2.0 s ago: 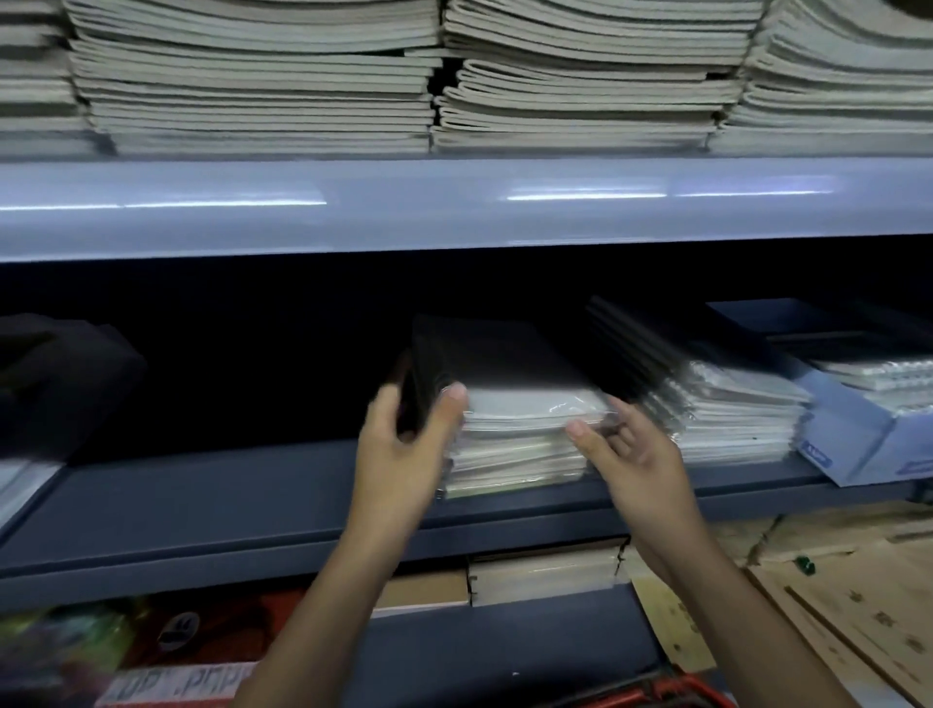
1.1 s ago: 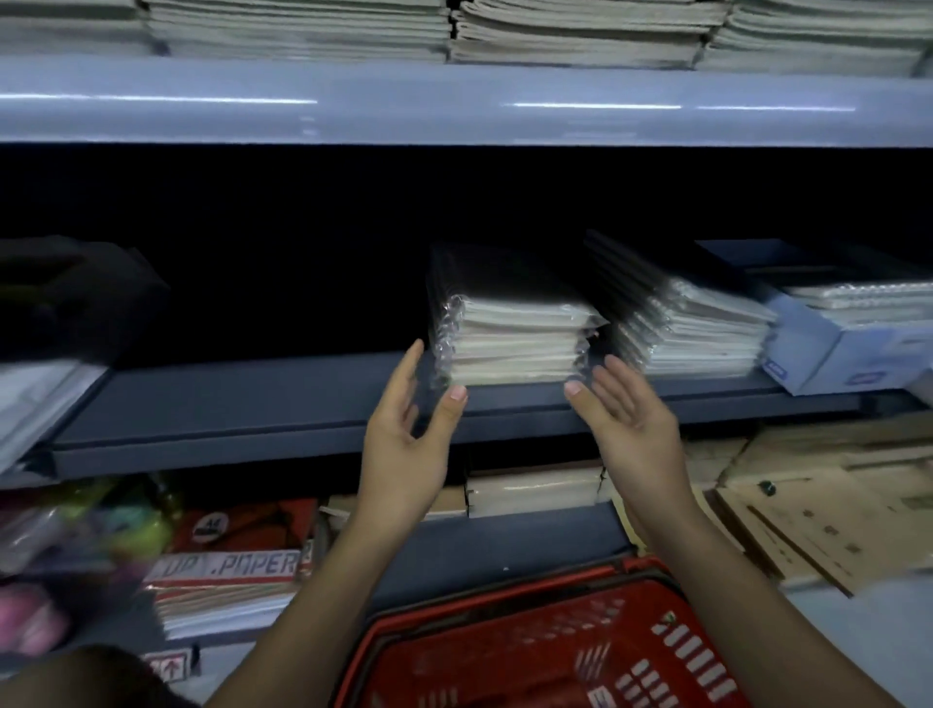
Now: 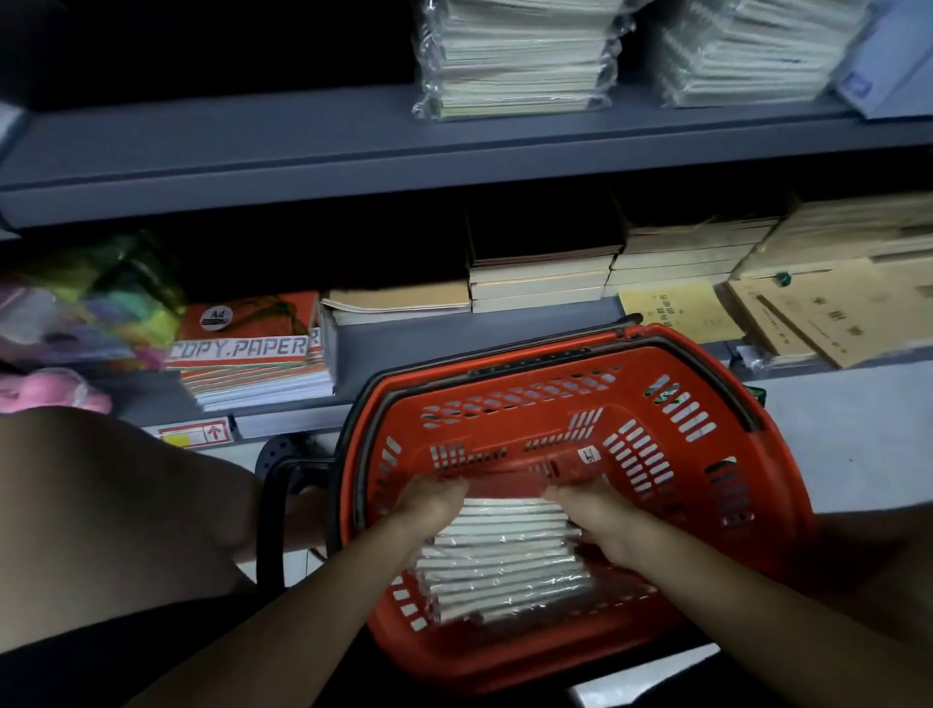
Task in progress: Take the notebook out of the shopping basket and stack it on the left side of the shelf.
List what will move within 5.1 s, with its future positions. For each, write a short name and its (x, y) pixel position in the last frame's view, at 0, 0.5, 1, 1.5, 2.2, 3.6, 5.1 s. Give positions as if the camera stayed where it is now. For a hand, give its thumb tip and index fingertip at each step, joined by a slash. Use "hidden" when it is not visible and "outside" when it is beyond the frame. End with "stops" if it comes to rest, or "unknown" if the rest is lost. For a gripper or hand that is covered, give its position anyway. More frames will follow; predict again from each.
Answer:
white spiral notebook: (507, 502) (524, 521) (564, 451) (382, 318) (248, 86) (273, 72) (273, 72)
white spiral notebook: (503, 512) (503, 512) (503, 512) (503, 512) (503, 512) (503, 512) (420, 359)
left hand: (461, 474)/(455, 484) (460, 486)/(465, 475) (454, 461)/(484, 415) (143, 517)/(254, 336) (150, 121)/(131, 97) (430, 442)/(442, 435) (264, 430)/(327, 343)
right hand: (537, 493)/(536, 499) (582, 508)/(578, 498) (686, 530)/(655, 473) (538, 447)/(530, 342) (307, 136)/(312, 112) (548, 425)/(555, 446) (559, 402)/(562, 374)

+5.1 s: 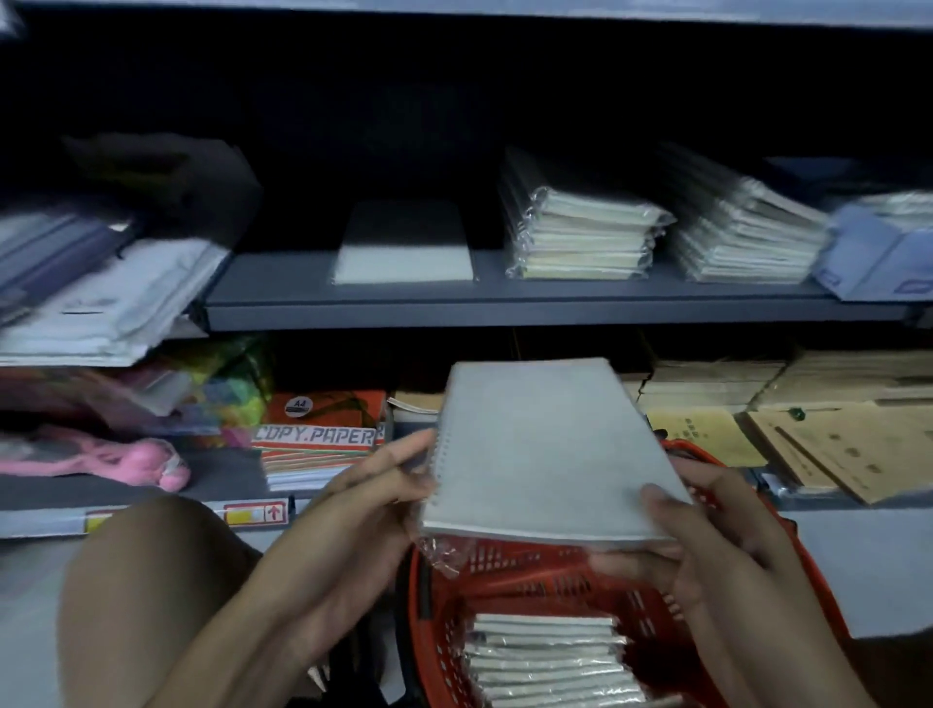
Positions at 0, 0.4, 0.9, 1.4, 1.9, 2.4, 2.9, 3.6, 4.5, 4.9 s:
white spiral notebook: (542, 453) (436, 321) (395, 234) (397, 238) (394, 230) (406, 253) (406, 253) (406, 253) hidden hidden
white spiral notebook: (542, 620) (542, 620) (542, 620) (542, 620) (542, 620) (542, 620) (547, 615) (568, 565) (446, 299) (395, 252)
left hand: (438, 493)/(467, 436) (348, 400)/(351, 334) (320, 249)/(324, 245) (345, 285)/(324, 263) (338, 271)/(311, 246) (509, 495)/(517, 490) (495, 594)/(487, 598) (506, 566)/(507, 548) (351, 371)/(356, 318) (322, 280)/(322, 263)
right hand: (642, 492)/(640, 472) (528, 369)/(526, 329) (465, 242)/(471, 242) (452, 278)/(466, 263) (454, 262)/(468, 258) (572, 480)/(592, 510) (575, 593)/(599, 640) (620, 556)/(612, 551) (535, 371)/(548, 338) (466, 272)/(477, 263)

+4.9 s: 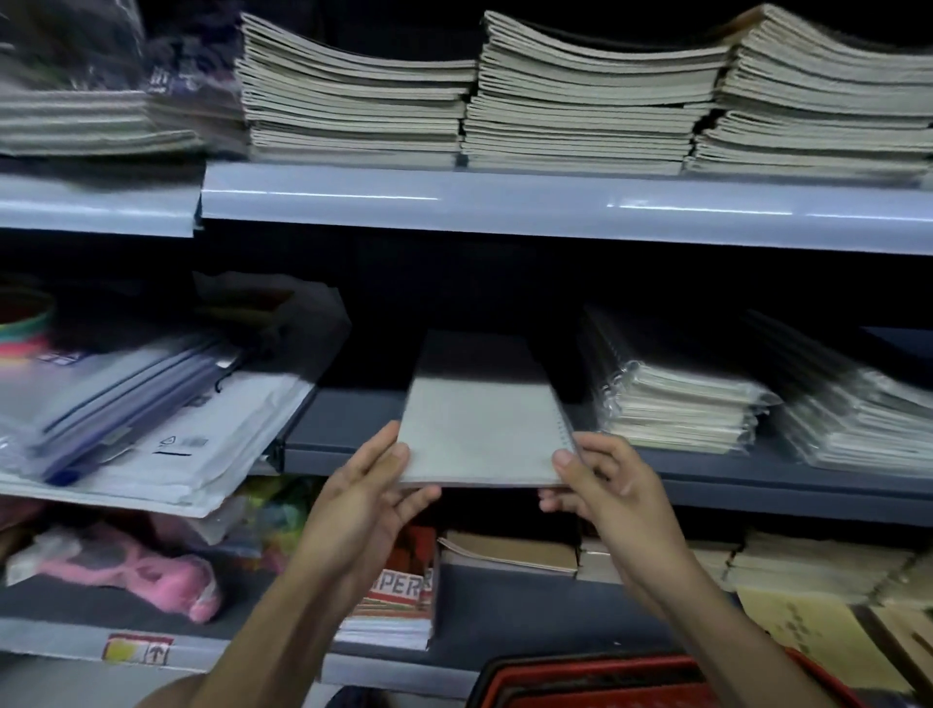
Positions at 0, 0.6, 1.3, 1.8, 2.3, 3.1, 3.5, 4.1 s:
white spiral notebook: (481, 416) (475, 388) (473, 388) (473, 388) (473, 388) (473, 388) (473, 388) hidden
white spiral notebook: outside outside outside outside outside outside (626, 590) (504, 458)
left hand: (409, 449)/(408, 423) (425, 425)/(406, 401) (495, 506)/(476, 481) outside outside outside/(598, 630) outside/(530, 602) (425, 517)/(435, 460)
right hand: (559, 452)/(567, 437) (527, 437)/(545, 416) (626, 549)/(621, 533) outside outside outside outside/(773, 634) (598, 515)/(593, 468)

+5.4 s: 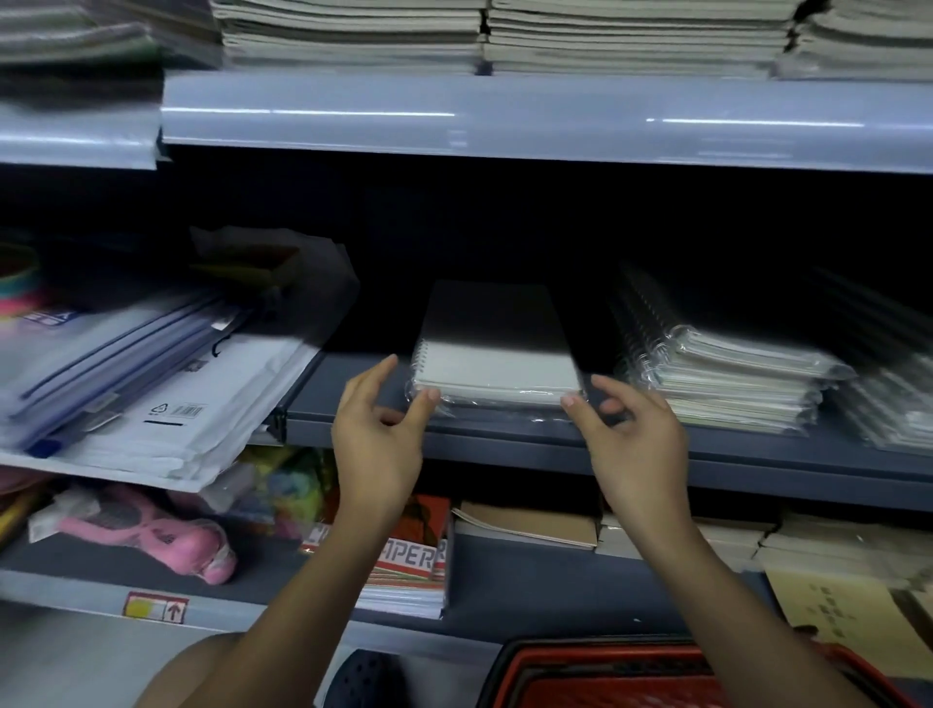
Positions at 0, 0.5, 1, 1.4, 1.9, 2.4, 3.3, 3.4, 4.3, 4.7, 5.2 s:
white spiral notebook: outside outside outside outside outside (685, 662) (508, 400) (506, 384) (497, 346) stops
left hand: (430, 385)/(395, 355) (598, 707)/(594, 695) outside outside outside (523, 701)/(500, 550) (438, 484)/(411, 441) (428, 459)/(407, 430) (440, 393)/(410, 368) (576, 597)/(566, 581) outside
right hand: (570, 392)/(591, 375) outside outside outside outside outside/(837, 634) (581, 485)/(609, 438) (579, 468)/(602, 424) (583, 410)/(600, 382) (670, 644)/(664, 632) outside

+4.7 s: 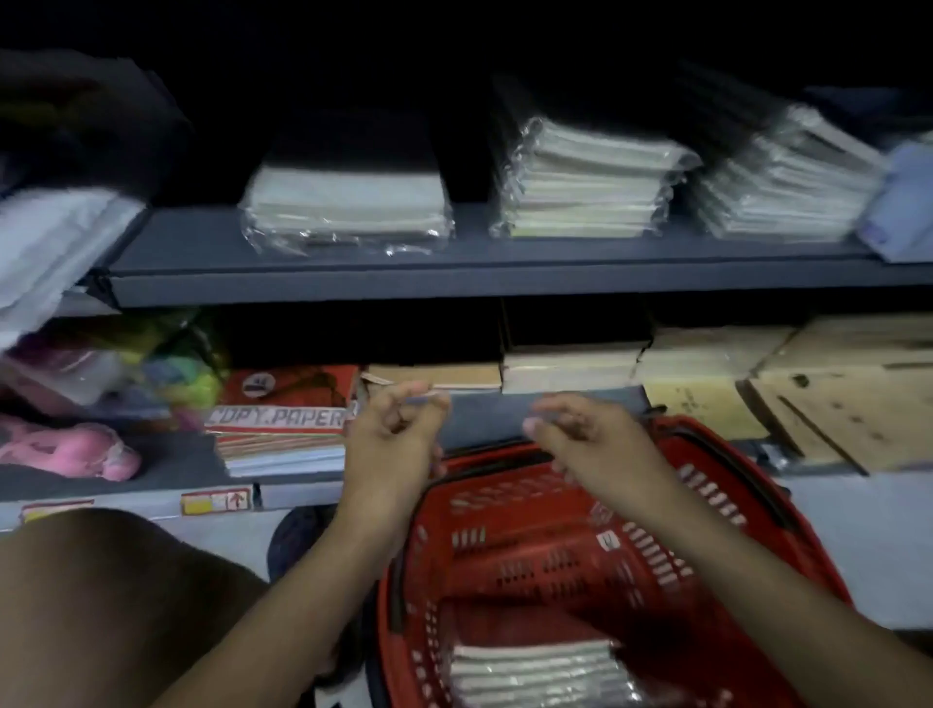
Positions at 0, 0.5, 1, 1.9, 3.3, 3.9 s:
white spiral notebook: (531, 648) (536, 648) (555, 635) (517, 390) (334, 146) (331, 153)
left hand: (443, 397)/(436, 386) (490, 630)/(465, 601) (492, 620)/(491, 591) (356, 503)/(346, 373) (252, 181)/(220, 155) (233, 198)/(186, 162)
right hand: (526, 418)/(524, 412) (564, 608)/(580, 641) (613, 612)/(595, 602) (670, 434)/(681, 353) (405, 193)/(437, 165) (438, 210)/(464, 172)

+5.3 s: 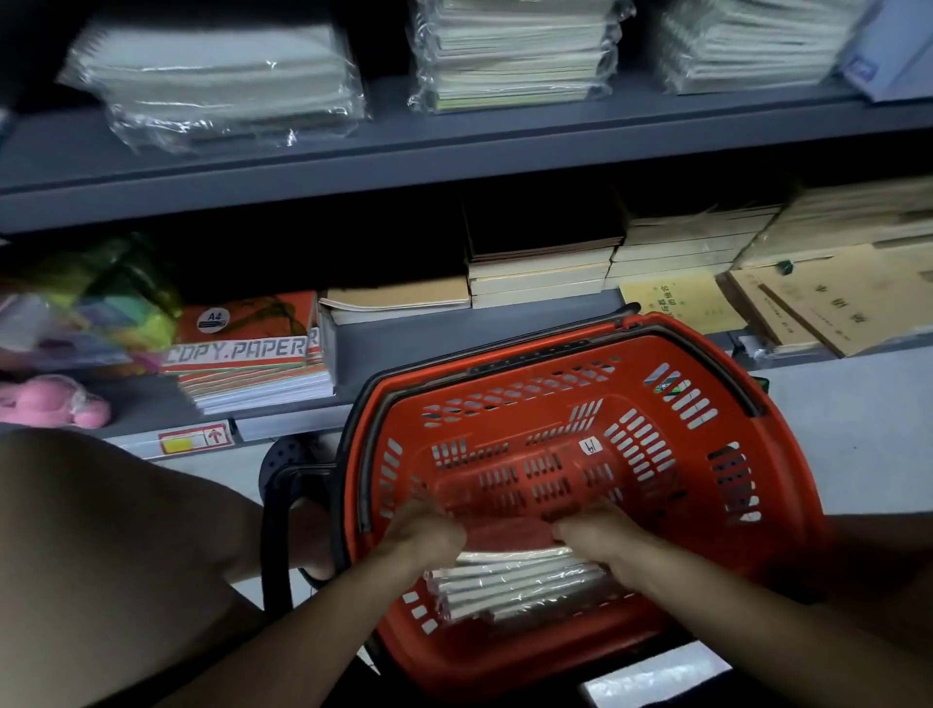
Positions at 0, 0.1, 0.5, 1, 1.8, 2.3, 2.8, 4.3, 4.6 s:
white spiral notebook: (507, 552) (510, 544) (531, 443) (409, 289) (207, 46) (200, 35) outside (205, 21) (205, 21)
white spiral notebook: (506, 568) (506, 568) (506, 568) hidden hidden hidden hidden (508, 545) (542, 490)
left hand: (449, 530)/(435, 517) (457, 530)/(451, 518) (443, 431)/(456, 428) (211, 336)/(218, 222) (31, 65)/(21, 36) (90, 112)/(22, 55) (81, 32)/outside (452, 533)/(454, 510) (466, 484)/(464, 467)
right hand: (548, 531)/(544, 531) (555, 525)/(555, 524) (611, 423)/(602, 417) (578, 359)/(574, 316) (302, 35)/(310, 26) (326, 106)/(335, 62) (300, 36)/(324, 13) (552, 532)/(563, 540) (597, 473)/(608, 461)

